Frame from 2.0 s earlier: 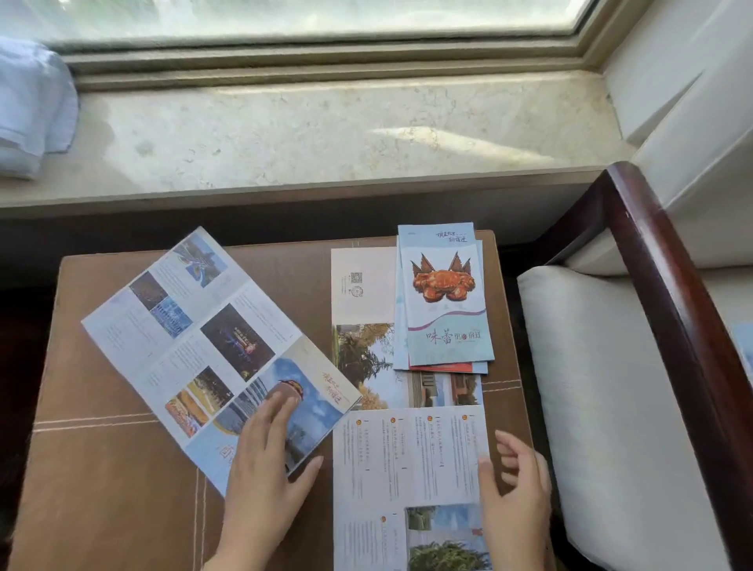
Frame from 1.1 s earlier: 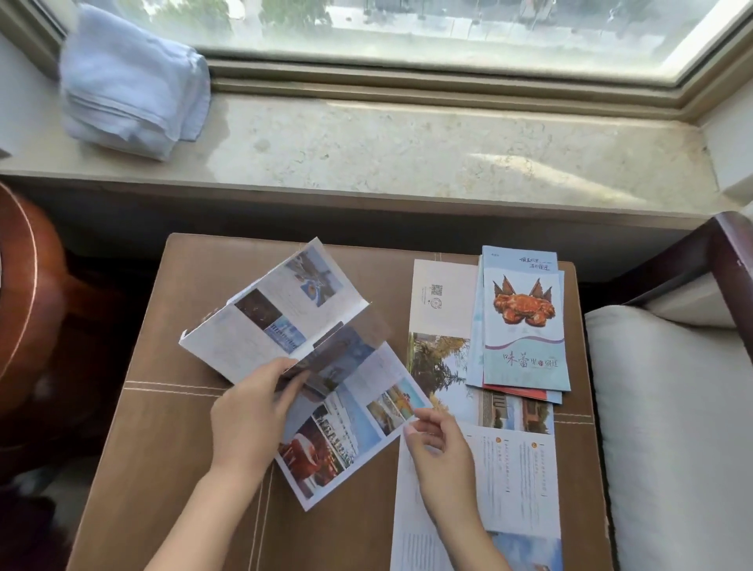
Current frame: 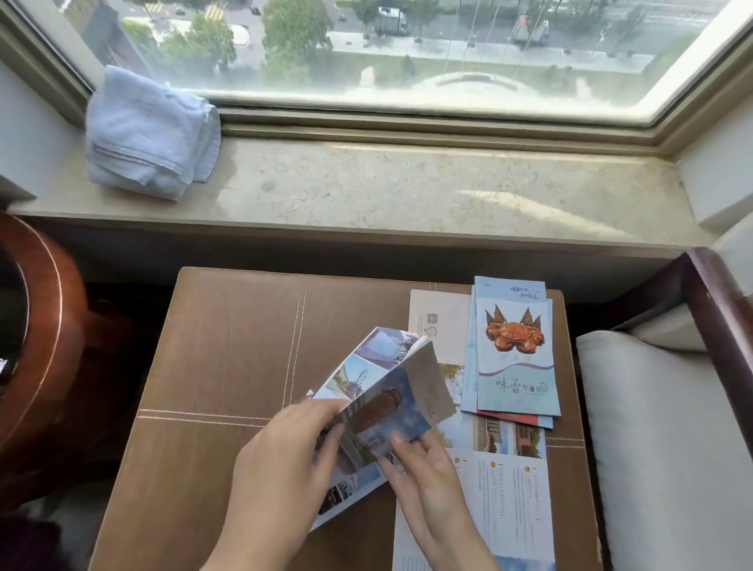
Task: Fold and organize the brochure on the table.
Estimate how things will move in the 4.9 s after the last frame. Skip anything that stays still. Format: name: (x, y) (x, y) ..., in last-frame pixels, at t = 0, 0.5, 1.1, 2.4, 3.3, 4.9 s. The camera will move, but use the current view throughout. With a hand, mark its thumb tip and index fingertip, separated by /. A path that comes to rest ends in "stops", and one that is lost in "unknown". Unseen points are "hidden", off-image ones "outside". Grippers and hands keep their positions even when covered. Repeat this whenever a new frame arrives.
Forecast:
brochure with brown wine jar cover: (371, 418) (408, 477) (375, 489) (510, 342) (507, 346) (546, 357)
brochure with red monument cover: (485, 473) (485, 473) (485, 473) (485, 473) (475, 444) hidden
left hand: (339, 431)/(353, 412) (370, 506)/(384, 493) (360, 474)/(338, 453) (497, 350)/(465, 319) (434, 349)/(427, 346) unknown
right hand: (388, 434)/(393, 408) (416, 501)/(423, 467) (406, 482)/(440, 467) (528, 355)/(553, 340) (517, 376)/(548, 396) unknown

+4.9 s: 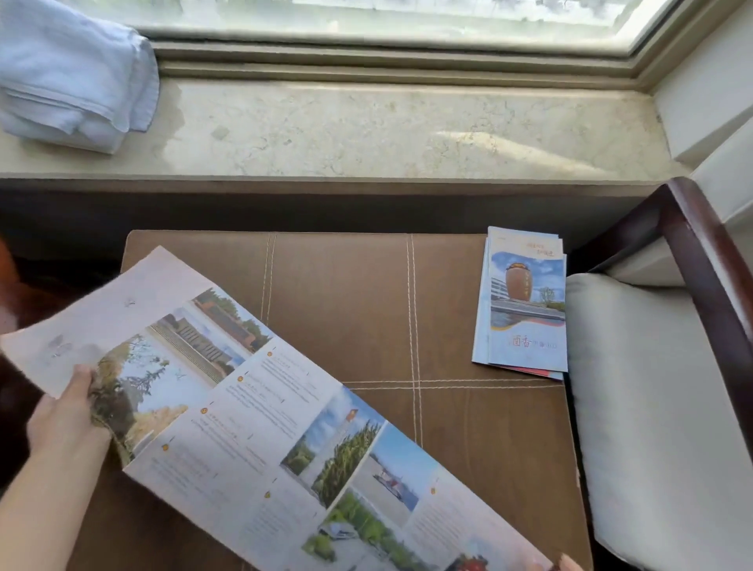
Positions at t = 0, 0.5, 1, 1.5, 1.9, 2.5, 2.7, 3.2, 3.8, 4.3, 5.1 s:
brochure with brown wine jar cover: (527, 303) (527, 303) (527, 303) (527, 303) (527, 303) (527, 303) (527, 303) (527, 303) (534, 310) (508, 324) (406, 344)
brochure with red monument cover: hidden hidden hidden (291, 398) (287, 399) (344, 407) (340, 406) (385, 396) (406, 350) (416, 350) hidden

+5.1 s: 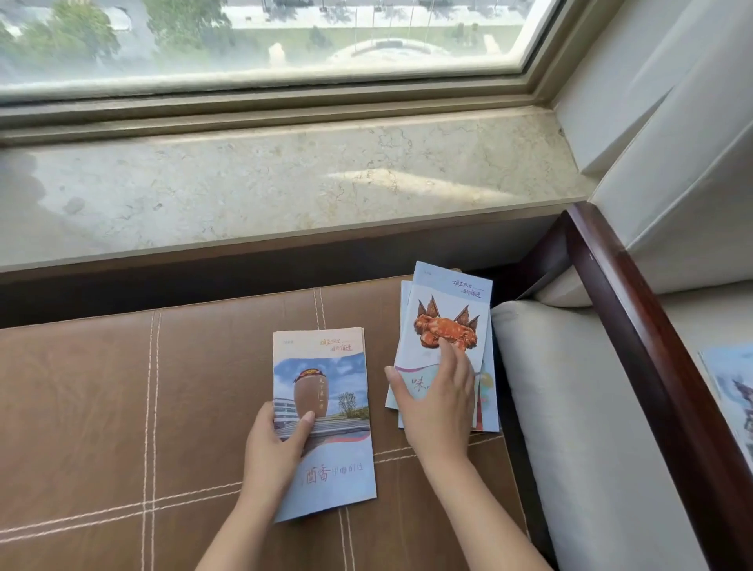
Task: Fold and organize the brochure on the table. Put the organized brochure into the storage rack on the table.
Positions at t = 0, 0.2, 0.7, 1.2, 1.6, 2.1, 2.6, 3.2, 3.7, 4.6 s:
brochure with brown wine jar cover: (324, 418) (324, 419) (343, 407) (312, 417) hidden hidden hidden hidden hidden hidden
brochure with crab cover: (444, 339) (438, 343) (325, 415) (313, 434) (333, 394) (346, 380) (388, 377) (339, 400) (343, 379) hidden
red leaflet with light blue booklet: (484, 389) (484, 389) (484, 389) (484, 389) (484, 389) (484, 389) (452, 360) (433, 394) (357, 409) (573, 487)
left hand: (311, 416)/(301, 413) (307, 416)/(301, 413) (301, 412)/(303, 404) (287, 422)/(292, 408) (290, 411)/(293, 373) (311, 395)/(315, 390) (355, 379)/(356, 367) (318, 388)/(325, 383) (343, 434)/(329, 396) (486, 509)/(462, 428)
right hand: (392, 369)/(441, 342) (386, 382)/(427, 346) (288, 503)/(303, 454) (425, 368)/(454, 339) (340, 412)/(349, 380) (362, 400)/(370, 358) (466, 352)/(484, 356) (456, 376)/(471, 352) (363, 425)/(393, 375) (540, 509)/(569, 428)

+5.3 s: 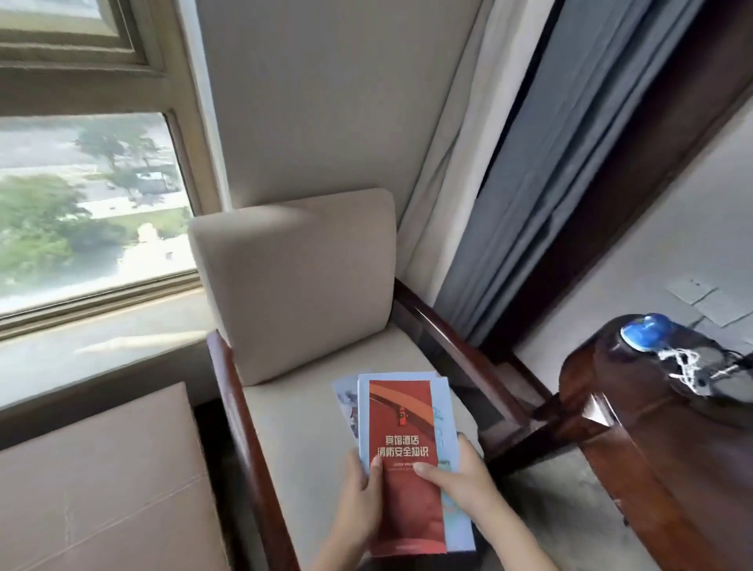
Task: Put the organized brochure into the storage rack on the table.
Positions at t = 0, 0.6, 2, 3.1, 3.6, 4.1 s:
red leaflet with light blue booklet: (408, 463) (403, 421) (379, 371) hidden hidden hidden
left hand: (377, 457)/(382, 456) (378, 432)/(379, 427) (370, 384)/(357, 373) unknown
right hand: (415, 477)/(427, 445) (416, 425)/(419, 410) (385, 382)/(385, 366) unknown

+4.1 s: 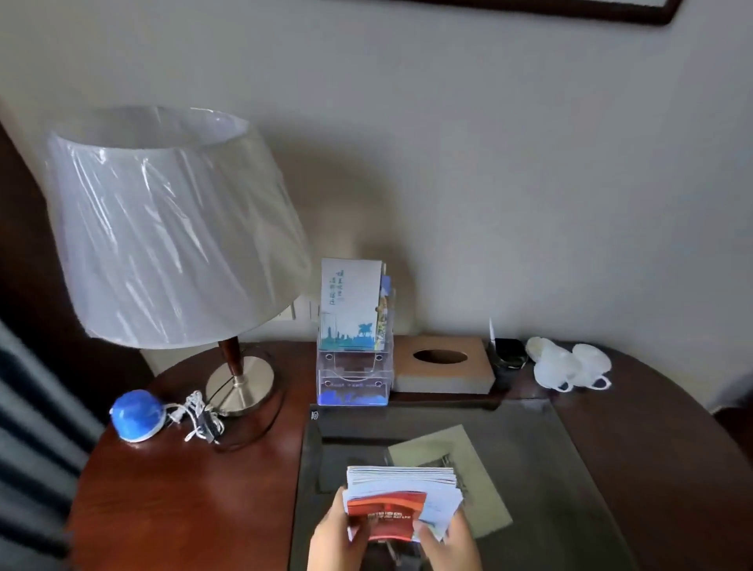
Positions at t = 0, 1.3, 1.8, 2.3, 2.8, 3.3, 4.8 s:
red leaflet with light blue booklet: hidden (407, 477) (405, 484) (332, 429) (318, 434) (379, 302) (354, 311)

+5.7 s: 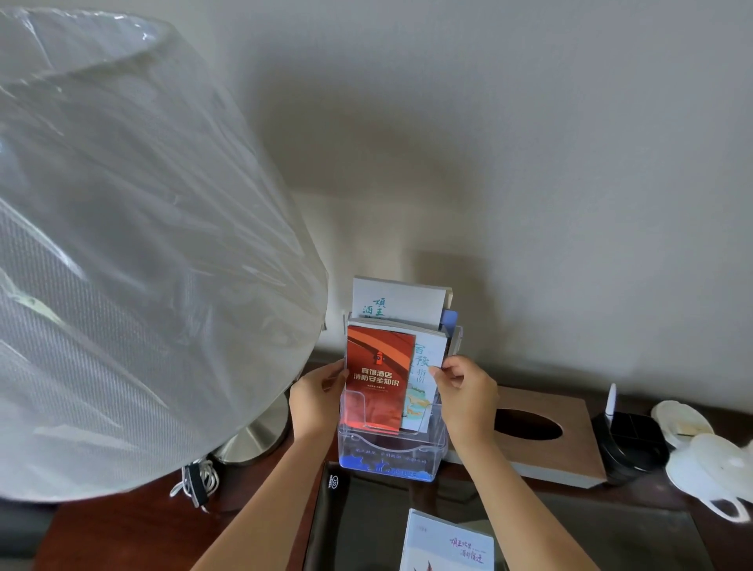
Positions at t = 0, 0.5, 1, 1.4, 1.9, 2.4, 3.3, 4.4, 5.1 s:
brochure with crab cover: (448, 550) (448, 550) outside outside outside outside (385, 396) (393, 391) (382, 419)
left hand: (345, 371)/(344, 361) (315, 390)/(323, 375) outside/(395, 569) outside (439, 567)/(433, 537) outside/(436, 548) (356, 386)/(341, 392) (362, 383)/(344, 380) (356, 415)/(342, 408)
right hand: (431, 368)/(439, 371) (474, 404)/(484, 394) outside outside outside/(486, 558) outside/(478, 548) (398, 391)/(403, 371) (423, 394)/(428, 381) (414, 419)/(422, 413)

